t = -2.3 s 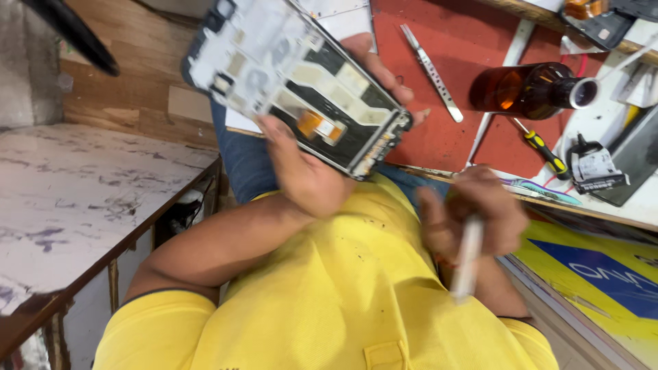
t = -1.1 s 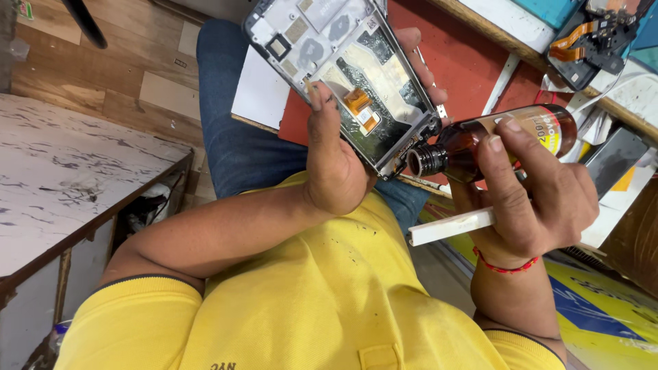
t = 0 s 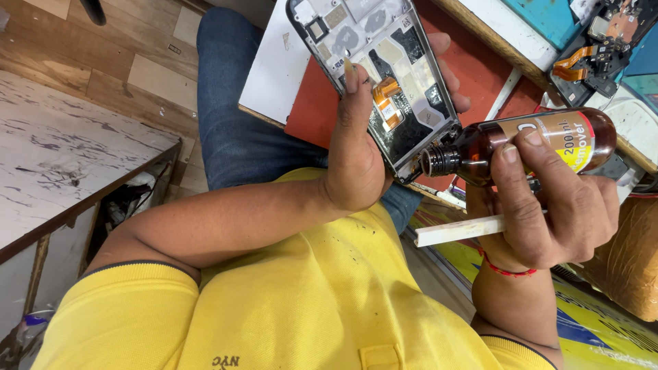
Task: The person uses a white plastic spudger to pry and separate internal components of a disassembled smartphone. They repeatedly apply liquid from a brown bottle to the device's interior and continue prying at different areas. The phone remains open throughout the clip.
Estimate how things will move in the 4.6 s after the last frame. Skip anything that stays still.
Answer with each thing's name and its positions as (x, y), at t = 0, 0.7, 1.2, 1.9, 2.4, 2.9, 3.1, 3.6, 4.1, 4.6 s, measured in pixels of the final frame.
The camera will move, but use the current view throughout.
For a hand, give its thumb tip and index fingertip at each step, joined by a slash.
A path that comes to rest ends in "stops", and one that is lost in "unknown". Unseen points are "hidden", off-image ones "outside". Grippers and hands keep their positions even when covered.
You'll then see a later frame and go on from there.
disassembled smartphone frame: (372, 82) (376, 82) (364, 86) (379, 80) (390, 81) (384, 75) (395, 90) (394, 83) (396, 86) (390, 82)
brown bottle: (522, 146) (521, 159) (550, 161) (576, 134) (576, 127) stops
white spudger with metal blade: (475, 228) (550, 246) (584, 211) (594, 185) (579, 171) (566, 224) (544, 235) (485, 269) (463, 254) (456, 251)
left hand: (345, 68)/(426, 67) (337, 60)/(430, 67) (322, 61)/(416, 72) (333, 64)/(421, 80) (350, 68)/(434, 82) (352, 100)/(421, 67) (370, 132)/(428, 74) (344, 86)/(429, 69) (346, 93)/(431, 79) (339, 88)/(427, 75)
right hand: (484, 156)/(499, 150) (483, 157)/(557, 141) (518, 160)/(572, 157) (530, 139)/(590, 133) (527, 134)/(581, 132) (594, 227)/(553, 220) (554, 236)/(495, 212) (434, 218)/(454, 219) (425, 223)/(436, 219) (422, 213)/(433, 209)

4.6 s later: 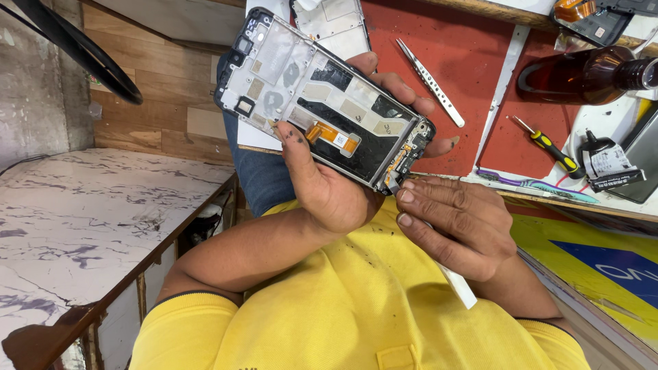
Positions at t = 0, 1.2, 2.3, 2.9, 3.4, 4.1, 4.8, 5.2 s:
disassembled smartphone frame: (324, 104) (318, 105) (315, 106) (314, 107) (316, 107) (309, 107) stops
white spudger with metal blade: (438, 255) (421, 253) (417, 247) (416, 249) (431, 247) (408, 247) (402, 246) (423, 243)
left hand: (272, 127)/(365, 83) (265, 127)/(360, 85) (264, 129)/(357, 87) (264, 133)/(356, 87) (265, 132)/(354, 88) (259, 137)/(345, 86) (252, 138)/(338, 84) (257, 135)/(341, 83)
right hand: (400, 219)/(404, 215) (390, 222)/(393, 215) (389, 217)/(393, 209) (386, 216)/(390, 207) (389, 223)/(393, 211) (381, 211)/(386, 203) (375, 206)/(380, 200) (380, 195)/(389, 202)

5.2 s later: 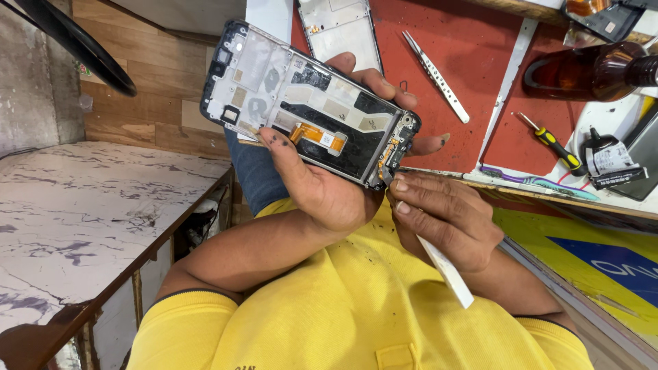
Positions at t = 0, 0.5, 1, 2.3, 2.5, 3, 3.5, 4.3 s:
disassembled smartphone frame: (309, 106) (327, 91) (358, 89) (369, 87) (372, 87) (373, 90) (420, 84) (533, 52)
white spudger with metal blade: (431, 247) (445, 252) (467, 264) (501, 257) (465, 257) (505, 254) (523, 245) (595, 225)
left hand: (261, 136)/(347, 81) (270, 110)/(375, 65) (298, 110)/(416, 64) (311, 113)/(426, 60) (312, 113)/(427, 61) (316, 116)/(425, 62) (366, 107)/(470, 60) (484, 68)/(575, 29)
right hand: (387, 197)/(396, 205) (404, 188)/(415, 203) (428, 203)/(442, 214) (447, 189)/(472, 202) (437, 205)/(446, 211) (454, 183)/(472, 195) (474, 190)/(497, 192) (550, 168)/(578, 175)

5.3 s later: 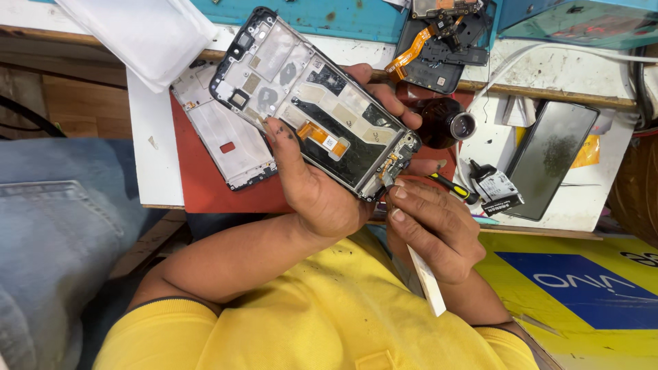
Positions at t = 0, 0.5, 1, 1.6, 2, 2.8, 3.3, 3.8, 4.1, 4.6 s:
disassembled smartphone frame: (314, 107) (272, 153) (239, 168) (221, 167) (206, 168) (166, 184) (156, 209) (164, 214) (168, 208) (191, 178)
white spudger with metal blade: (413, 252) (376, 288) (347, 296) (338, 300) (327, 304) (361, 358) (319, 330) (295, 343) (293, 346) (388, 339)
left hand: (262, 126)/(359, 94) (221, 174)/(320, 131) (186, 192)/(287, 149) (165, 192)/(271, 147) (153, 191)/(253, 141) (118, 237)/(228, 151) (120, 292)/(236, 165) (122, 290)/(241, 171) (124, 279)/(242, 178) (129, 185)/(228, 154)
right hand: (382, 205)/(393, 211) (354, 243)/(360, 249) (325, 250)/(328, 259) (313, 257)/(317, 260) (299, 252)/(303, 257) (314, 297)/(324, 269) (283, 253)/(307, 240) (283, 242)/(289, 258) (280, 245)/(286, 262) (331, 290)/(343, 261)

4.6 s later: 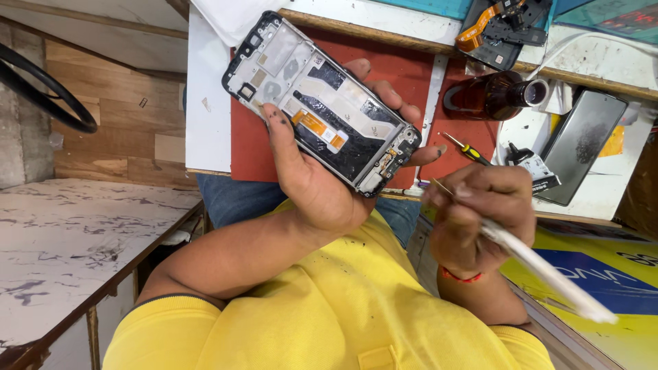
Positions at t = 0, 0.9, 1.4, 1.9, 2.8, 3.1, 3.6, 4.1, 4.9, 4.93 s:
disassembled smartphone frame: (321, 105) (324, 101) (304, 103) (292, 98) (276, 99) (271, 96) (266, 94) stops
white spudger with metal blade: (524, 253) (424, 250) (405, 247) (403, 244) (380, 233) (378, 230) (387, 229) (373, 229) (392, 219) (392, 219)
left hand: (261, 107)/(360, 82) (266, 103)/(368, 86) (245, 127)/(347, 84) (230, 133)/(334, 81) (215, 135)/(319, 83) (212, 132)/(314, 75) (207, 131)/(308, 75) (205, 131)/(303, 75) stops
right hand: (459, 213)/(463, 191) (388, 208)/(398, 208) (384, 202)/(388, 203) (376, 199)/(381, 201) (361, 187)/(368, 189) (357, 190)/(364, 186) (353, 188)/(361, 187) (353, 189)/(358, 186) (355, 177)/(359, 173) (359, 173)/(364, 173)

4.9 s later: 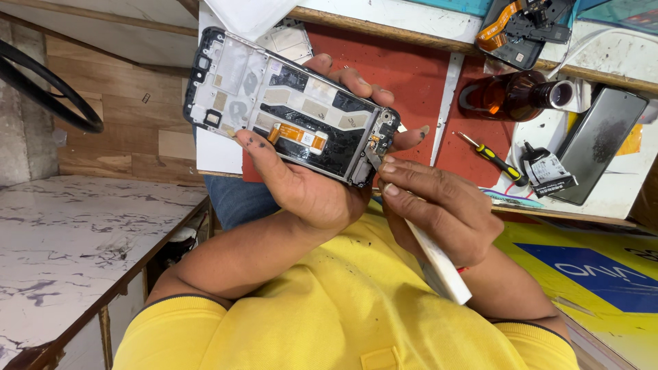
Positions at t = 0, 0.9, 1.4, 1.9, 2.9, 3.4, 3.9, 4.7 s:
disassembled smartphone frame: (291, 107) (292, 107) (292, 107) (287, 106) (291, 105) (300, 95) (286, 97) (297, 108)
white spudger with metal blade: (422, 231) (394, 232) (393, 230) (391, 229) (388, 231) (388, 225) (497, 219) (466, 192)
left hand: (232, 138)/(328, 81) (232, 137)/(327, 87) (232, 136)/(328, 84) (227, 135)/(322, 82) (228, 133)/(325, 85) (233, 114)/(335, 81) (222, 112)/(333, 86) (237, 110)/(339, 95)
right hand: (386, 184)/(393, 185) (372, 191)/(379, 188) (372, 192)/(378, 184) (369, 192)/(376, 184) (370, 199)/(373, 189) (368, 194)/(370, 190) (452, 200)/(460, 189) (414, 177)/(435, 168)

